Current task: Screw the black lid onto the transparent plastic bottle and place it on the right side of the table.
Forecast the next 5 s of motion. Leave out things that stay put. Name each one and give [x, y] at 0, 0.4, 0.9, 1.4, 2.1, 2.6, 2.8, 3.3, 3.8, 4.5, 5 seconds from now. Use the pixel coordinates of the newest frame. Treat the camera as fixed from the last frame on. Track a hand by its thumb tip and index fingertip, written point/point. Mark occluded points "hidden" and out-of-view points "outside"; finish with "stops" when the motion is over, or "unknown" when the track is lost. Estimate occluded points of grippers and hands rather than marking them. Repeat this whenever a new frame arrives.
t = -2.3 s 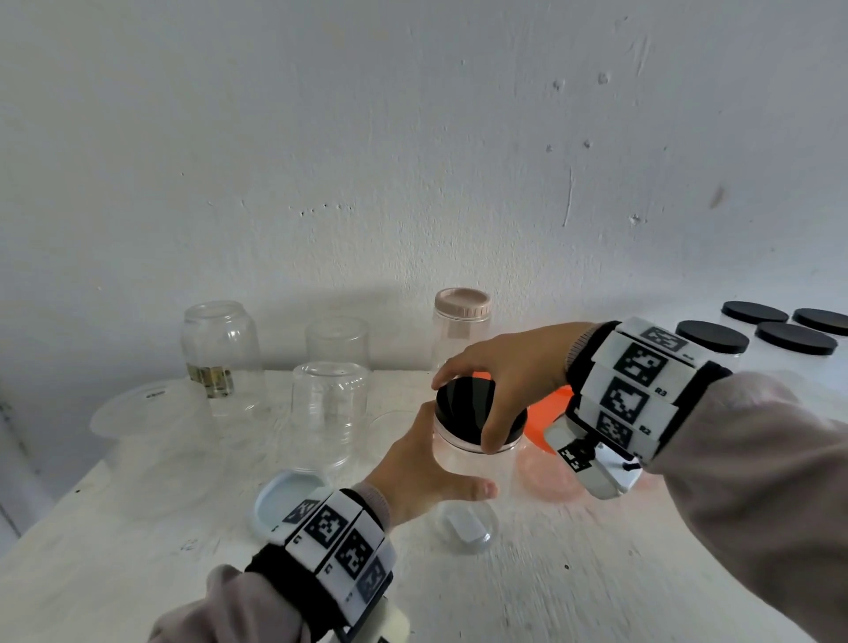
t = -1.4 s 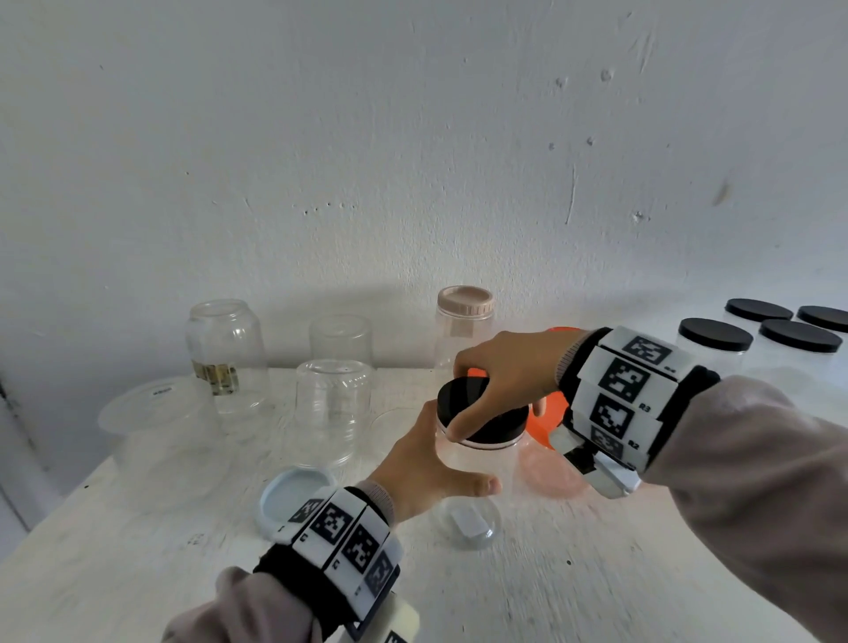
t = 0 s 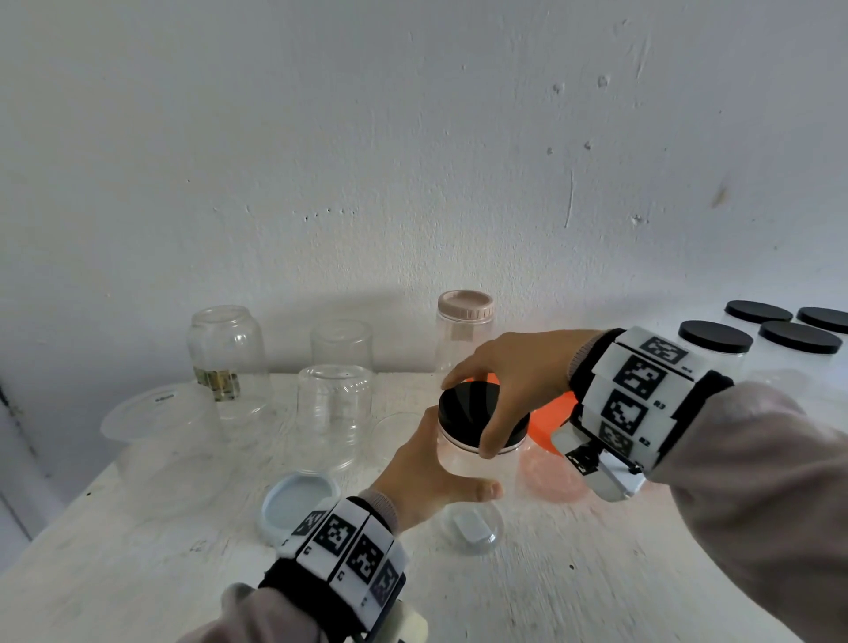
right hand: [469, 454]/[437, 389] [466, 453]/[441, 383] [449, 444]/[452, 389] [435, 438]/[468, 399] [465, 455]/[443, 388] [444, 441]/[453, 395] [474, 455]/[429, 394] [479, 454]/[435, 392] [479, 458]/[440, 391] [444, 444]/[458, 394] [449, 448]/[460, 395]

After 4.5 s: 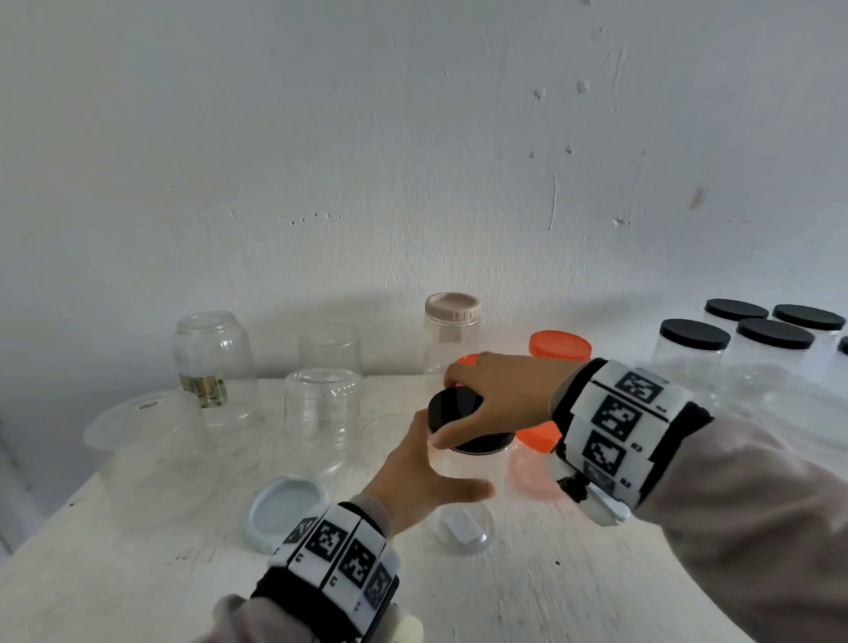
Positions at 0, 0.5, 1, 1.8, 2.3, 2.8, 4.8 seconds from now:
right hand: [429, 445]/[444, 396] [434, 449]/[446, 396] [445, 455]/[439, 395] [462, 460]/[425, 390] stops

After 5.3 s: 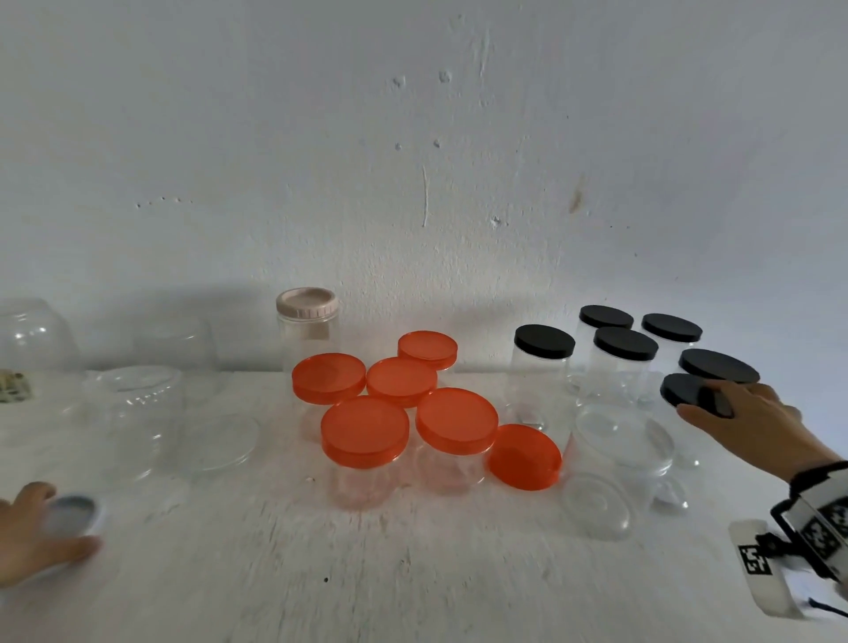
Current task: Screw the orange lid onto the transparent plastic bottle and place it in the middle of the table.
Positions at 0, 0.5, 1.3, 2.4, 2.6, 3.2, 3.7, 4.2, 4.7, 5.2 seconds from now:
orange lid: [525, 456] [525, 456] [522, 464] [453, 365] [377, 377] [296, 400] [290, 396] [258, 445] [235, 459] [233, 468]
wide clear plastic jar: [136, 422] [136, 422] [136, 422] [156, 382] [168, 409] [196, 430] [243, 450] [245, 485] [229, 509] [247, 514]

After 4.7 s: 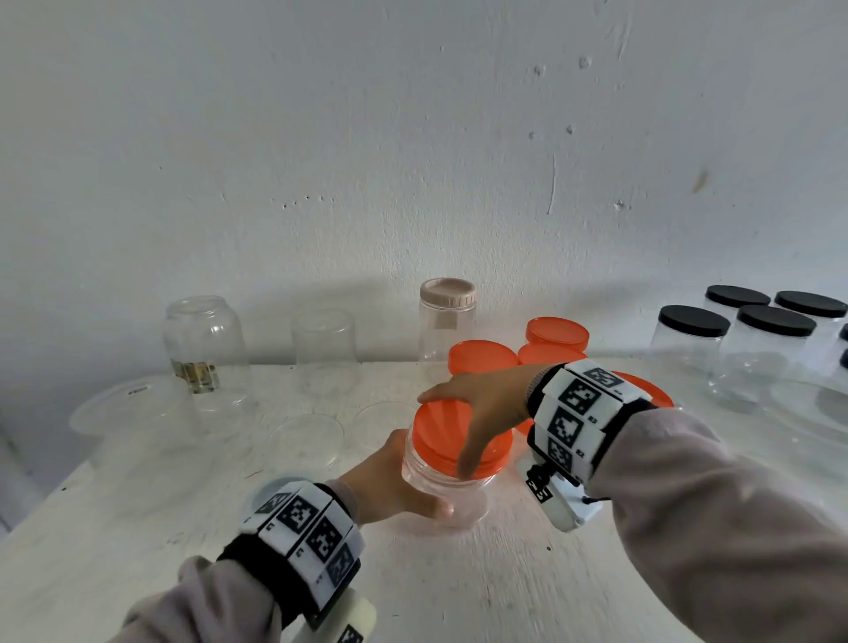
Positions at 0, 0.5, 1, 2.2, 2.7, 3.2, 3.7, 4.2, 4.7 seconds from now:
left hand: [452, 509]/[462, 446] [455, 505]/[425, 428] stops
right hand: [453, 476]/[415, 398] [435, 485]/[414, 406] [430, 480]/[415, 408] [415, 475]/[428, 402] [420, 479]/[421, 403] [422, 480]/[415, 405] [424, 481]/[416, 405] [419, 482]/[420, 405] [423, 475]/[426, 402]

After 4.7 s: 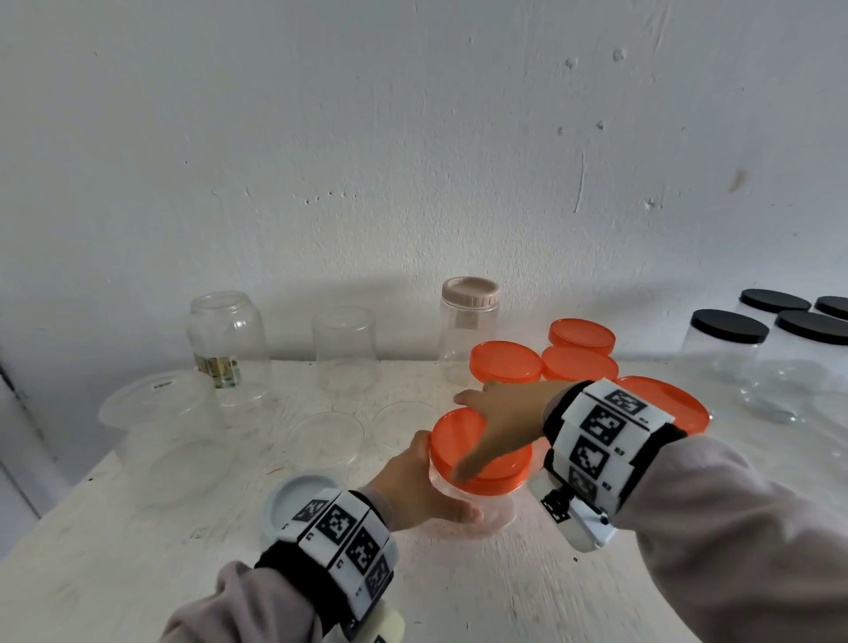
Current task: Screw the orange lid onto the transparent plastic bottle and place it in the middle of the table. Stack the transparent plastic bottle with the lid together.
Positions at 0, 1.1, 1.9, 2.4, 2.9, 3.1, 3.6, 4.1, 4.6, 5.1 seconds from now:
orange lid: [481, 449] [479, 452] [484, 454] [492, 453] [517, 450] [517, 446] [527, 443] stops
wide clear plastic jar: [476, 499] [475, 500] [478, 503] [484, 505] [516, 505] [515, 501] hidden hidden hidden hidden
clear plastic tub: [166, 437] [166, 437] [166, 437] [166, 437] [166, 437] [165, 446] [118, 414] [46, 345] [16, 359] outside
clear round lid: [405, 427] [405, 427] [405, 427] [405, 427] [405, 427] [405, 427] [405, 427] [407, 424] [411, 416] [367, 374]
left hand: [481, 510]/[446, 435] [481, 511]/[445, 433] [478, 517]/[447, 446] [467, 509]/[444, 440] [279, 405]/[260, 360] [237, 410]/[202, 358] [219, 422]/[189, 356] [197, 377]/[206, 346] [183, 401]/[170, 437] [180, 462]/[207, 425]
right hand: [448, 479]/[448, 403] [463, 500]/[440, 408] [447, 489]/[458, 411] [455, 483]/[472, 408] [479, 477]/[497, 408] [485, 476]/[503, 406] [375, 437]/[405, 385] [369, 450]/[415, 399] [364, 423]/[414, 364] [311, 394]/[364, 336]

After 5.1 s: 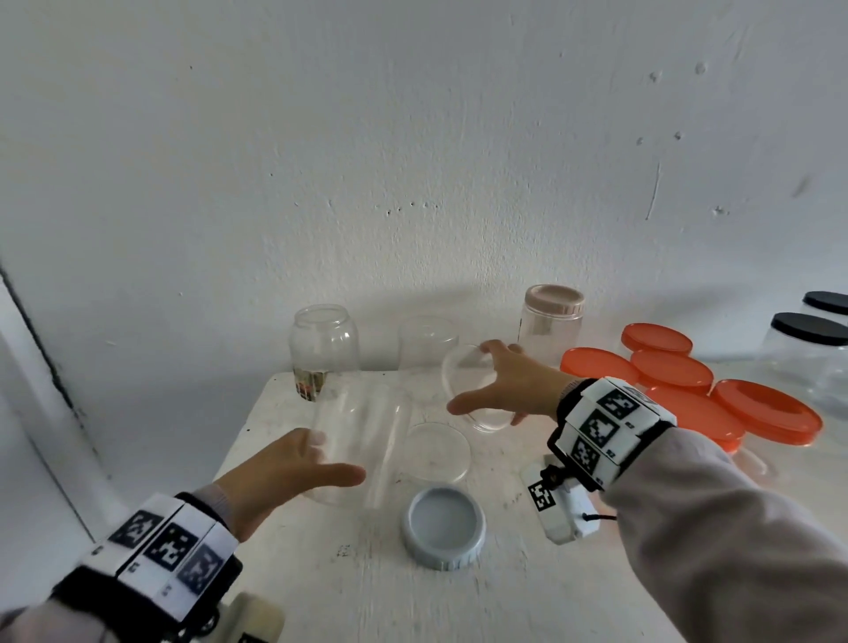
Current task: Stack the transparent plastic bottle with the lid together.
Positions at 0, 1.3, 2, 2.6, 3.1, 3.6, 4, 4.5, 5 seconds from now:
clear plastic tub: [356, 441] [309, 481] [300, 482] [294, 481] [297, 479] [301, 477] [305, 470] [340, 432] [358, 404]
clear round lid: [478, 386] [365, 427] [366, 429] [367, 427] [369, 428] [368, 429] [367, 430] stops
left hand: [368, 483]/[338, 442] [384, 487]/[373, 406] [385, 485]/[372, 403] [384, 486]/[371, 408] [385, 486]/[368, 406] [384, 486]/[359, 404] [387, 486]/[362, 405] [383, 485]/[346, 407] [385, 487]/[346, 410]
right hand: [447, 408]/[474, 348] [352, 469]/[328, 396] [337, 465]/[328, 391] [319, 459]/[353, 402] [321, 462]/[332, 400] [334, 470]/[320, 398] [316, 461]/[333, 401] [356, 365]/[375, 345] [402, 350]/[437, 310]

